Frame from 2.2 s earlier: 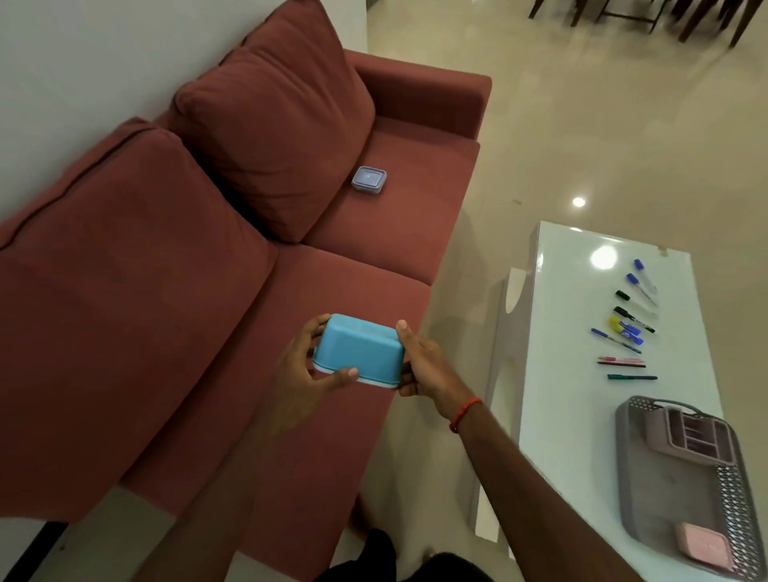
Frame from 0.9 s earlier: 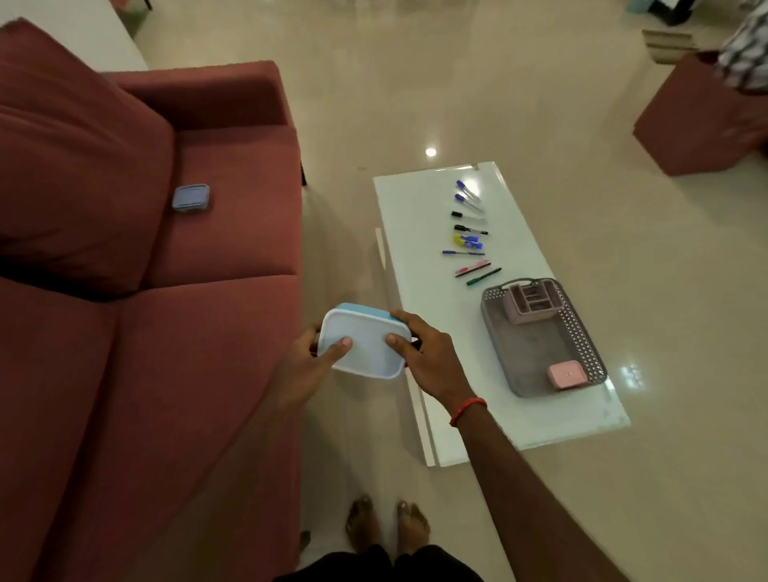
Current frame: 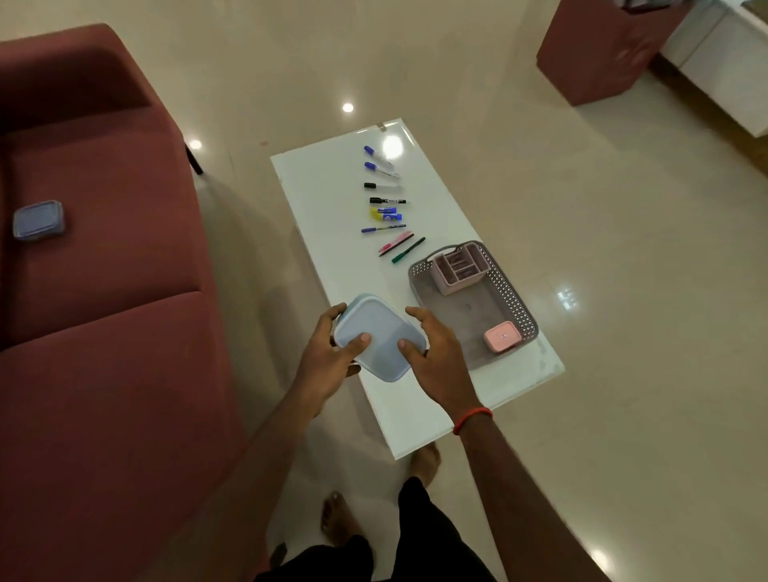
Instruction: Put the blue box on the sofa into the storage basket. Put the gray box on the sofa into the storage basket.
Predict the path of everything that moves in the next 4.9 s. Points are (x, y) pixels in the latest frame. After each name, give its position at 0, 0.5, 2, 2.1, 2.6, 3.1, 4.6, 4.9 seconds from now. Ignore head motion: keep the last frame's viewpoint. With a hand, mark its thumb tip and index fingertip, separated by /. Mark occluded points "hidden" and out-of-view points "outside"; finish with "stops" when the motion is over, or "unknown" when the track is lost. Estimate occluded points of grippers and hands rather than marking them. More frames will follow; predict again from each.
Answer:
blue box with white lid: (379, 337) (423, 315) (462, 341) stops
left hand: (372, 332)/(347, 307) (414, 308)/(390, 293) (461, 334)/(446, 318) (460, 334)/(445, 314) (463, 334)/(451, 310) (471, 325)/(457, 297) (352, 309)/(338, 273) (251, 322)/(239, 287)
right hand: (404, 341)/(408, 311) (442, 316)/(443, 292) (464, 334)/(478, 331) (464, 334)/(478, 330) (468, 333)/(481, 325) (481, 315)/(483, 312) (356, 292)/(369, 276) (255, 307)/(273, 286)

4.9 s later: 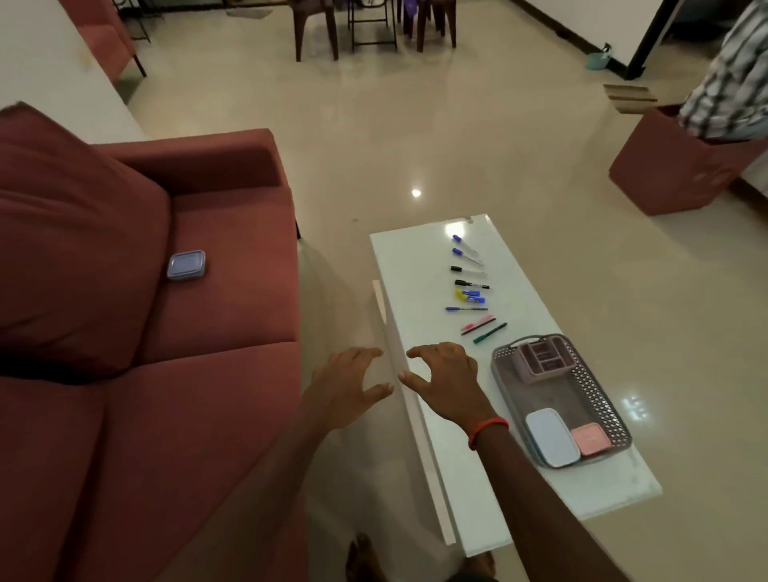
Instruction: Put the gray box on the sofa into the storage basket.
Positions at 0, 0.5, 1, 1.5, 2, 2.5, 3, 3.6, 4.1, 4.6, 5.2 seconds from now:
gray square box: (186, 265) (186, 265) (186, 265) (186, 265) (186, 265) (186, 265) (186, 265) (186, 263) (197, 262) (188, 230) (190, 200)
left hand: (394, 383)/(379, 349) (332, 363)/(317, 336) (308, 316)/(294, 298) (289, 268)/(272, 254) (255, 232)/(240, 225) (212, 220)/(201, 223) (199, 250)/(182, 254) (191, 252)/(176, 267) (198, 258)/(184, 263) (185, 218)/(169, 227) (180, 185)/(168, 193)
right hand: (399, 370)/(408, 353) (339, 356)/(348, 336) (316, 309)/(323, 296) (294, 259)/(299, 250) (260, 224)/(265, 219) (223, 210)/(227, 207) (207, 239)/(212, 237) (195, 255)/(197, 249) (205, 252)/(207, 249) (205, 226)/(195, 213) (206, 199)/(200, 184)

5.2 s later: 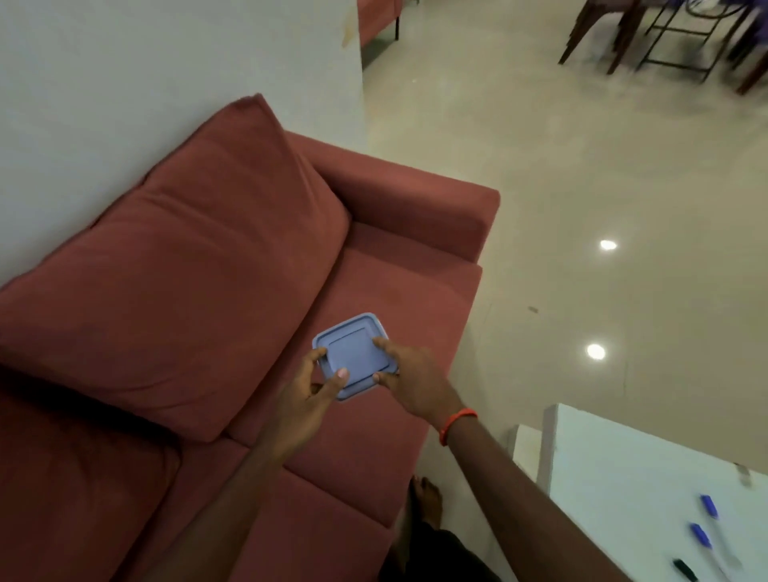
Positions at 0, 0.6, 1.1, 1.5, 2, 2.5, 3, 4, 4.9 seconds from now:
gray square box: (355, 354) (424, 366) (481, 395) (553, 457) outside outside outside outside outside
left hand: (349, 365)/(331, 346) (414, 383)/(399, 351) (481, 412)/(462, 372) (555, 470)/(528, 422) outside/(643, 539) outside outside outside outside
right hand: (376, 374)/(380, 333) (437, 401)/(457, 357) (497, 433)/(521, 391) (568, 488)/(589, 457) outside outside outside outside outside

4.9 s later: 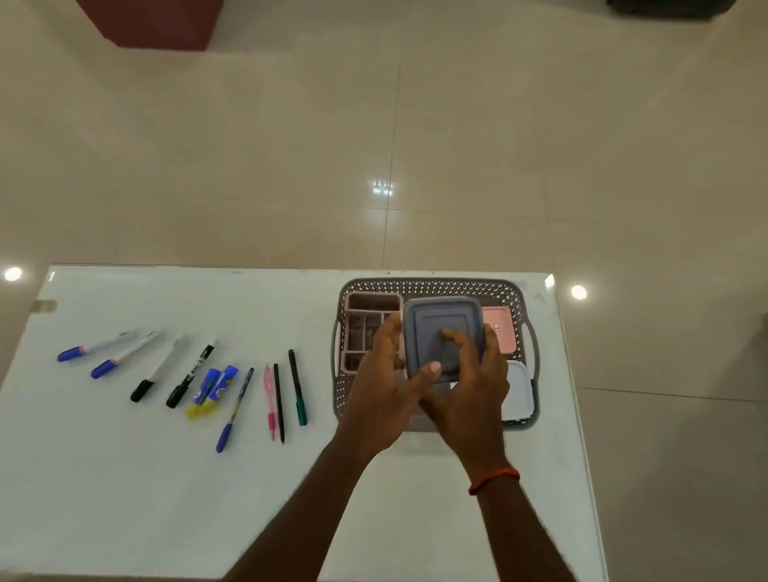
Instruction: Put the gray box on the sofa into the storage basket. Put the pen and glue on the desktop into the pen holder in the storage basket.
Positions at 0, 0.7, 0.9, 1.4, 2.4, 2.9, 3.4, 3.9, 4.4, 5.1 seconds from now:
gray square box: (444, 337) (433, 321) stops
green pen: (298, 386) (298, 386) (298, 386) (298, 386) (306, 387) (324, 453) (375, 395) (395, 364) stops
thin black pen: (278, 402) (278, 402) (278, 402) (278, 402) (292, 391) (321, 414) (299, 380) (333, 367) (364, 354) (371, 358)
left hand: (438, 364)/(410, 315) (417, 383)/(410, 345) (395, 390)/(388, 354) (301, 403)/(295, 381) (307, 449)/(297, 425) (306, 429)/(309, 421) (290, 387)/(286, 379) (342, 368)/(334, 361) (376, 360)/(367, 351) (380, 362)/(371, 356)
right hand: (405, 375)/(442, 332) (408, 347)/(442, 314) (410, 348)/(440, 315) (319, 409)/(326, 400) (300, 423)/(308, 405) (327, 488)/(329, 468) (381, 401)/(390, 391) (403, 354)/(409, 346) (393, 355)/(400, 339) (395, 362)/(408, 341)

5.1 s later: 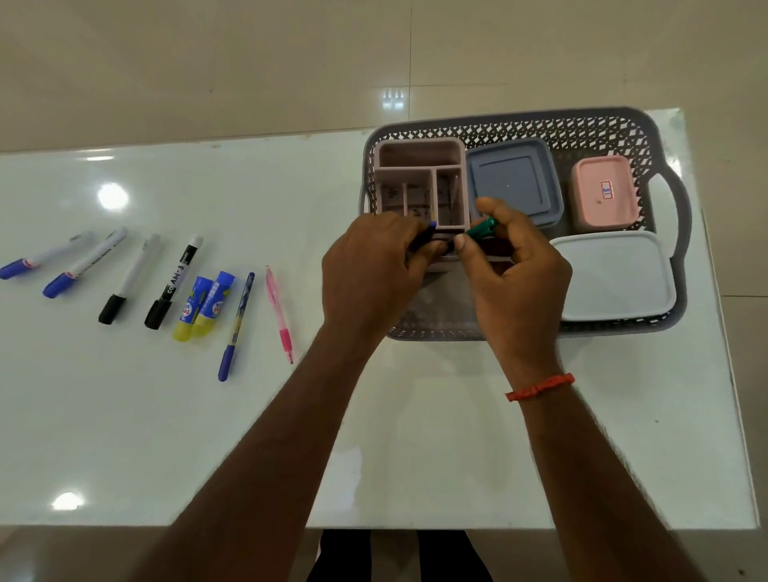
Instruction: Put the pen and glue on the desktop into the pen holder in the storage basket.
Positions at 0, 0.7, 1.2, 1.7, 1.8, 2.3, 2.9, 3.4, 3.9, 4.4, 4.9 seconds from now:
thin black pen: (422, 236) (427, 252) stops
pink pen: (280, 314) (280, 314) (280, 314) (295, 306) (296, 305) (299, 328) (462, 222) (454, 230) (442, 244) (451, 244) (455, 238)
blue ballpoint pen: (236, 326) (236, 326) (236, 326) (242, 320) (242, 319) (240, 305) (299, 250) (364, 220) (399, 238) (416, 244) (445, 239)
left hand: (439, 238)/(421, 234) (385, 282)/(368, 246) (246, 360)/(227, 337) (229, 358)/(218, 339) (228, 358)/(219, 341) (204, 331)/(196, 315) (261, 241)/(202, 209) (368, 222)/(342, 206) (393, 240)/(382, 228) (413, 249)/(410, 221) (450, 276)/(439, 239)
right hand: (466, 231)/(486, 196) (399, 350)/(408, 335) (261, 362)/(274, 321) (283, 358)/(291, 337) (286, 356)/(293, 335) (309, 333)/(295, 319) (480, 214)/(502, 191) (462, 222)/(469, 207) (434, 250)/(436, 230) (457, 246)/(450, 221) (470, 268)/(474, 217)

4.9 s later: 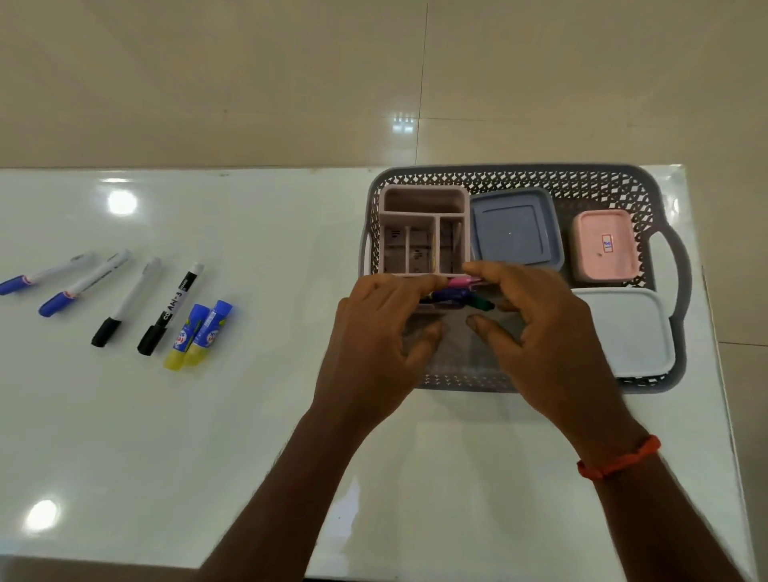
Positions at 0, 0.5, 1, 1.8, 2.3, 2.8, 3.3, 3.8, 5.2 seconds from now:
blue glue stick with yellow cap: (186, 336) (186, 336) (186, 336) (186, 336) (188, 340) (188, 338) (311, 254) (384, 244) (394, 255)
blue glue stick with yellow cap: (209, 332) (209, 332) (209, 332) (198, 328) (228, 354) (205, 346) (420, 204) (420, 206) (386, 239)
left hand: (446, 327)/(436, 288) (401, 374)/(400, 337) (231, 408)/(219, 372) (179, 399)/(174, 351) (185, 386)/(183, 367) (171, 351)/(161, 345) (297, 264)/(277, 243) (383, 240)/(371, 224) (311, 350)/(283, 289)
right hand: (467, 319)/(473, 268) (459, 331)/(473, 290) (257, 400)/(261, 380) (207, 369)/(185, 328) (235, 372)/(226, 353) (212, 343)/(214, 292) (429, 194)/(460, 156) (425, 192)/(433, 170) (321, 377)/(340, 311)

